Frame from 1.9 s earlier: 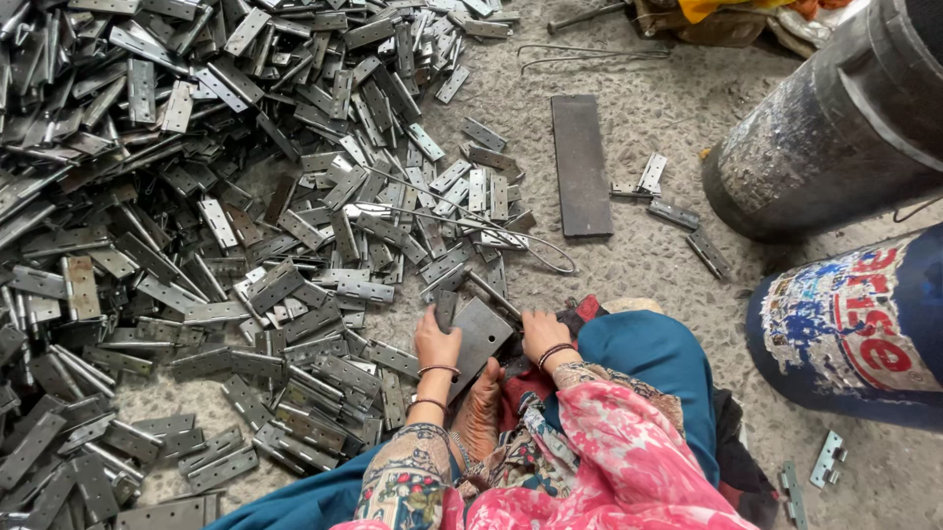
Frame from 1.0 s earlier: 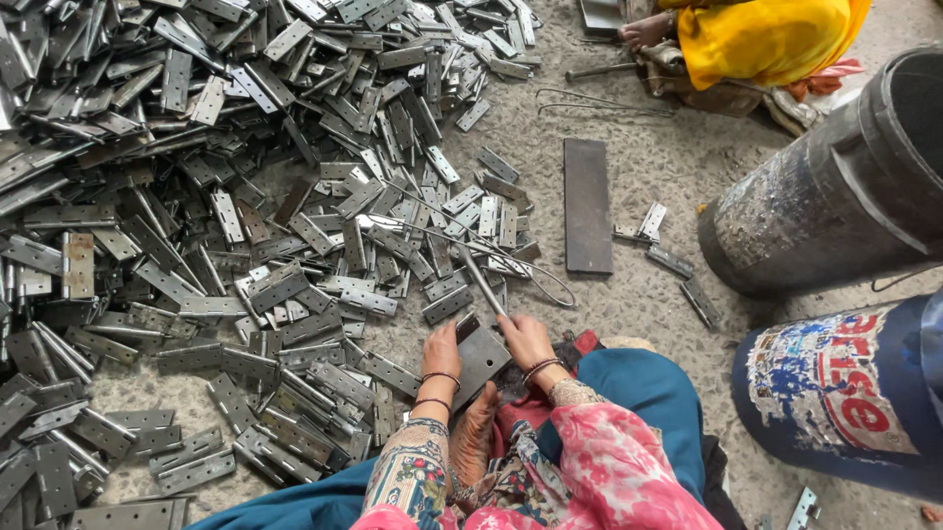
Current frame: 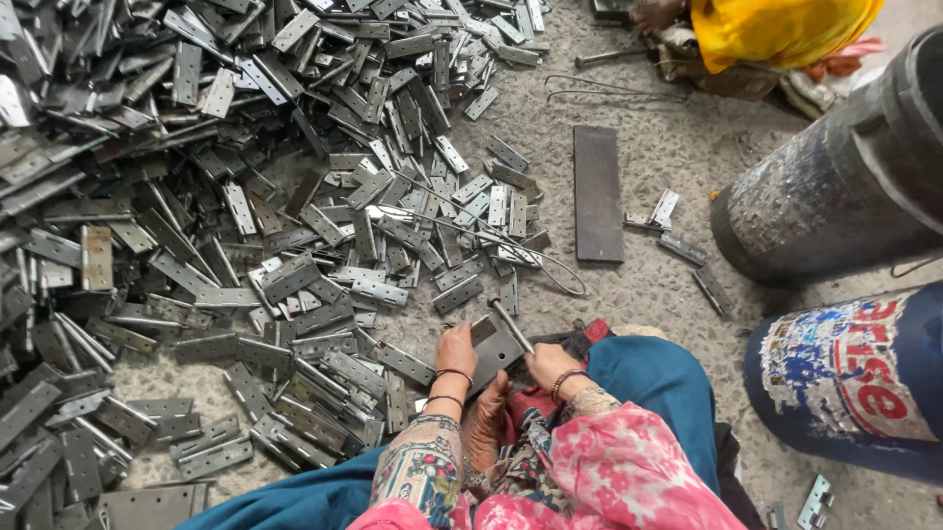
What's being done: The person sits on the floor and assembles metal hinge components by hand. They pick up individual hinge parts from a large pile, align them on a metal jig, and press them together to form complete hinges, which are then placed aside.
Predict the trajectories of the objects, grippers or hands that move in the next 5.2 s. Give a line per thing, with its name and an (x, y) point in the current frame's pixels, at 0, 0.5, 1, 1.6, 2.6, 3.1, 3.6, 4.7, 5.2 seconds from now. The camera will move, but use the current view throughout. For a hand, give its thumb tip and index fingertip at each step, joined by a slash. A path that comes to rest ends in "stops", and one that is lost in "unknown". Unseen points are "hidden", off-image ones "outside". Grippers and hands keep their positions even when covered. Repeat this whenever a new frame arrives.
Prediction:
metal rod hammer: (511, 328) (525, 307) (522, 316) (526, 320) (511, 307) (523, 321) (530, 310) (506, 335) (541, 329)
steel hinge: (479, 330) (471, 320) (482, 372) (469, 359) (471, 326) (441, 323) (459, 306) (470, 337) (506, 330)
left hand: (466, 337)/(469, 320) (475, 342)/(461, 318) (474, 399)/(475, 364) (455, 378)/(464, 344) (464, 348)/(457, 337) (439, 341)/(423, 325) (468, 322)/(452, 308) (475, 338)/(473, 322) (518, 339)/(508, 334)
right hand: (525, 347)/(536, 353) (533, 340)/(541, 351) (520, 354)/(530, 359) (522, 350)/(526, 353) (528, 358)/(531, 348) (528, 357)/(538, 356) (531, 350)/(536, 346) (520, 371)/(529, 365) (549, 331)/(553, 329)

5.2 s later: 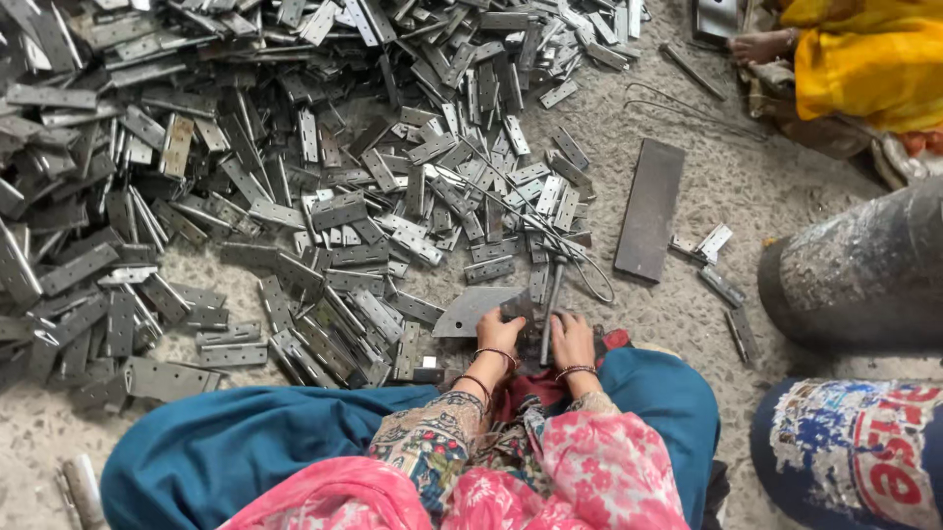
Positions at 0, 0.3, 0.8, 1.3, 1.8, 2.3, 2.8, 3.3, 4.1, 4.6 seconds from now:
metal rod hammer: (551, 309) (546, 294) (546, 294) (546, 294) (546, 294) (546, 294) (546, 294) (556, 294) (559, 285) (514, 270)
steel hinge: (514, 308) (547, 322) (911, 348) hidden hidden hidden hidden hidden hidden hidden
steel hinge: hidden hidden hidden hidden hidden (517, 299) (536, 310) (494, 270) (504, 288) (502, 290)
left hand: (523, 319)/(515, 313) (520, 309)/(510, 304) (417, 327)/(422, 313) (413, 332)/(417, 307) (420, 277)/(409, 262) (518, 303)/(510, 299) (534, 315)/(532, 316) (498, 284)/(482, 272) (490, 288)/(496, 282) (493, 285)/(496, 284)
right hand: (554, 320)/(558, 320) (570, 325)/(561, 323) (938, 360)/(920, 343) (563, 344)/(555, 334) (536, 345)/(530, 335) (523, 342)/(536, 312) (538, 338)/(543, 315) (541, 335)/(553, 312) (561, 311)/(560, 320) (529, 310)/(536, 282)

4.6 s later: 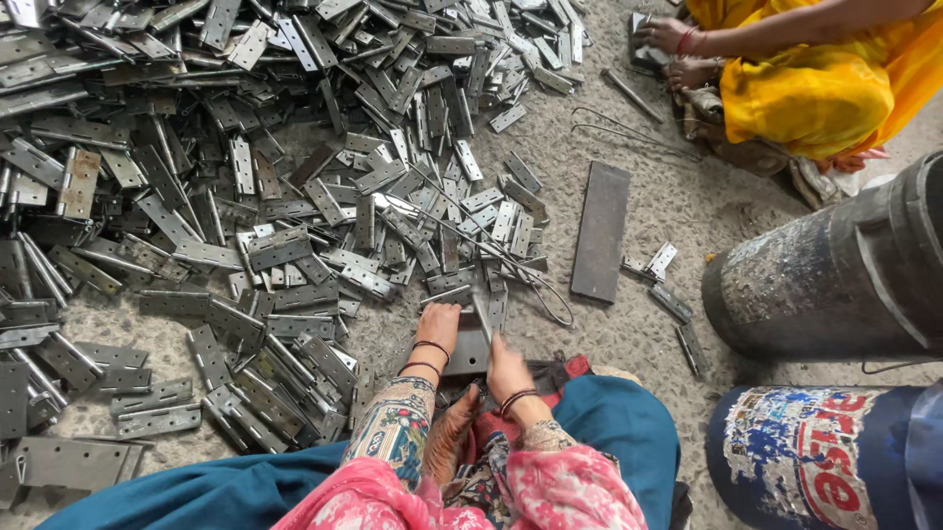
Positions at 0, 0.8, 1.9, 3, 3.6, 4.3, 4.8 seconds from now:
metal rod hammer: (483, 314) (505, 327) (486, 349) (522, 339) (484, 337) (506, 351) (493, 343)
steel hinge: (464, 319) (464, 326) (442, 347) (453, 336) (442, 355) (465, 363) (847, 388)
left hand: (454, 315)/(457, 314) (450, 329)/(454, 315) (440, 372)/(440, 346) (447, 346)/(444, 330) (436, 357)/(440, 344) (455, 365)/(449, 356) (357, 361)/(340, 341)
right hand: (496, 344)/(501, 314) (514, 371)/(514, 357) (500, 385)/(507, 375) (523, 385)/(521, 394) (491, 387)/(495, 389) (507, 367)/(511, 363) (775, 379)/(764, 361)

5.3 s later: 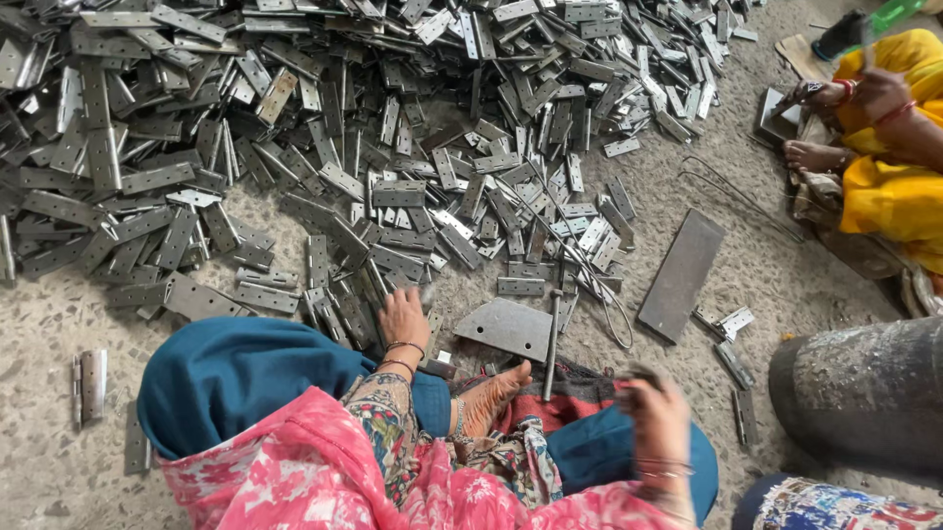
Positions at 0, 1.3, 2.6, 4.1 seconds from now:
metal rod hammer: (551, 344) (551, 344) (552, 330) (569, 284)
steel hinge: hidden (542, 324) (529, 302) (530, 305)
left hand: (426, 315)/(413, 289) (546, 325)/(541, 320) (519, 295)/(531, 292) (518, 298)/(519, 300)
right hand: (643, 385)/(639, 370) (554, 342)/(548, 343) (545, 366)/(563, 357) (568, 315)/(564, 321)

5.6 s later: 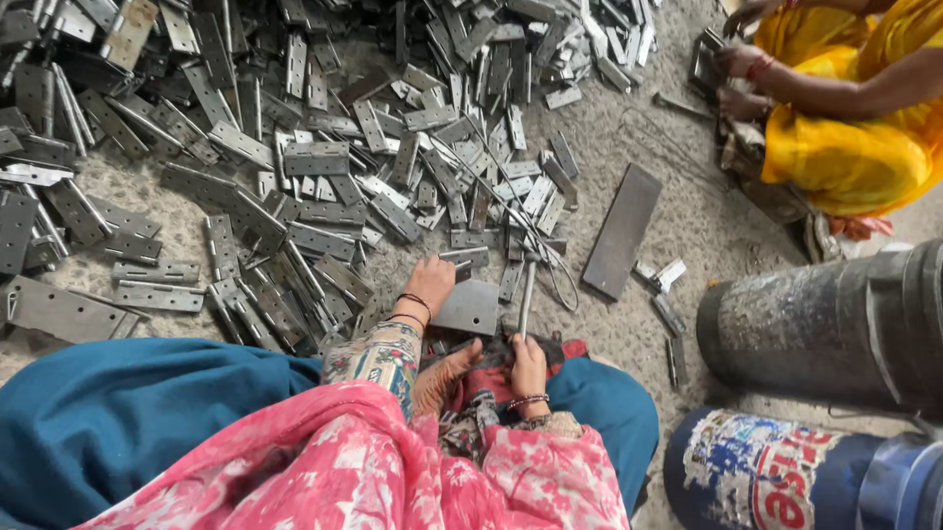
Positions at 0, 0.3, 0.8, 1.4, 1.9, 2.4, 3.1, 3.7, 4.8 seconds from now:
metal rod hammer: (526, 299) (549, 282) (504, 278) (468, 284) (477, 319) (556, 311) (487, 317) (515, 296) (466, 307)
steel hinge: (458, 269) (454, 291) (464, 297) (447, 294) (457, 298) (459, 304) (461, 298) (438, 280) (419, 286)
left hand: (446, 280)/(447, 271) (438, 305)/(448, 282) (439, 300)/(441, 299) (427, 287)/(430, 288) (431, 287)/(433, 287) (433, 289)/(431, 288) (444, 290)/(440, 280) (431, 293)/(419, 275) (414, 294)/(395, 282)
right hand: (518, 336)/(511, 345) (522, 326)/(527, 321) (505, 327)/(511, 323) (478, 330)/(488, 327) (492, 335)/(498, 327) (499, 340)/(510, 329) (492, 364)/(500, 355) (503, 346)/(508, 342) (488, 348)/(497, 346)

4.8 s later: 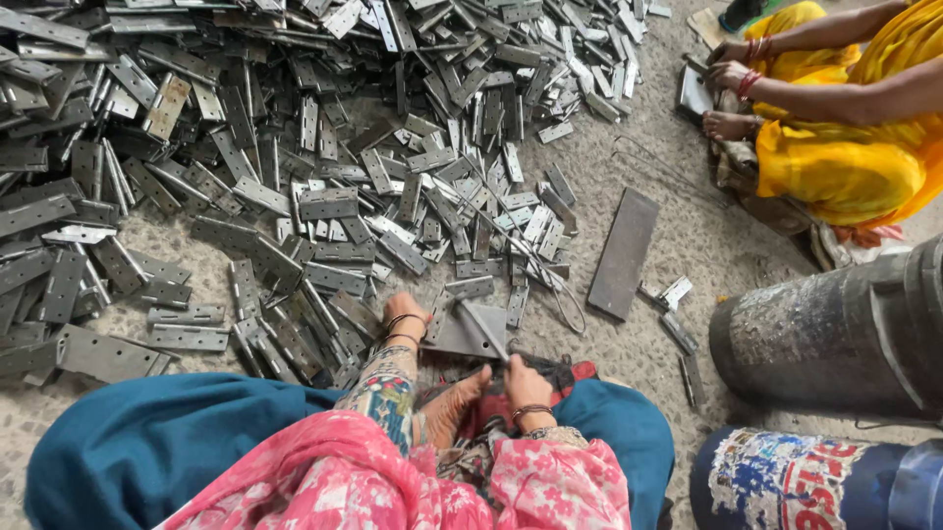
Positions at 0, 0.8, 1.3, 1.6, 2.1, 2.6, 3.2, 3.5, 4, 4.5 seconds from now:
metal rod hammer: (483, 330) (544, 319) (611, 269) (492, 322) (587, 297) (555, 283) (530, 327) (544, 336) (513, 352) (513, 352)
steel hinge: (439, 312) (449, 325) (466, 315) (467, 319) (474, 316) (474, 320) (466, 329) (455, 336) hidden hidden
left hand: (435, 320)/(417, 310) (456, 321)/(451, 306) (465, 324)/(469, 309) (463, 325)/(476, 314) (470, 325)/(470, 309) (466, 328)/(470, 313) (461, 336)/(459, 322) (473, 333)/(462, 334) (450, 306)/(441, 292) (306, 321)/(257, 313)
right hand: (505, 368)/(514, 367) (534, 357)/(527, 366) (578, 347)/(566, 352) (504, 362)/(506, 369) (536, 355)/(532, 354) (532, 357)/(527, 364) (533, 359)/(541, 365) (532, 357)/(538, 349) (634, 375)/(632, 359) (681, 368)/(674, 350)

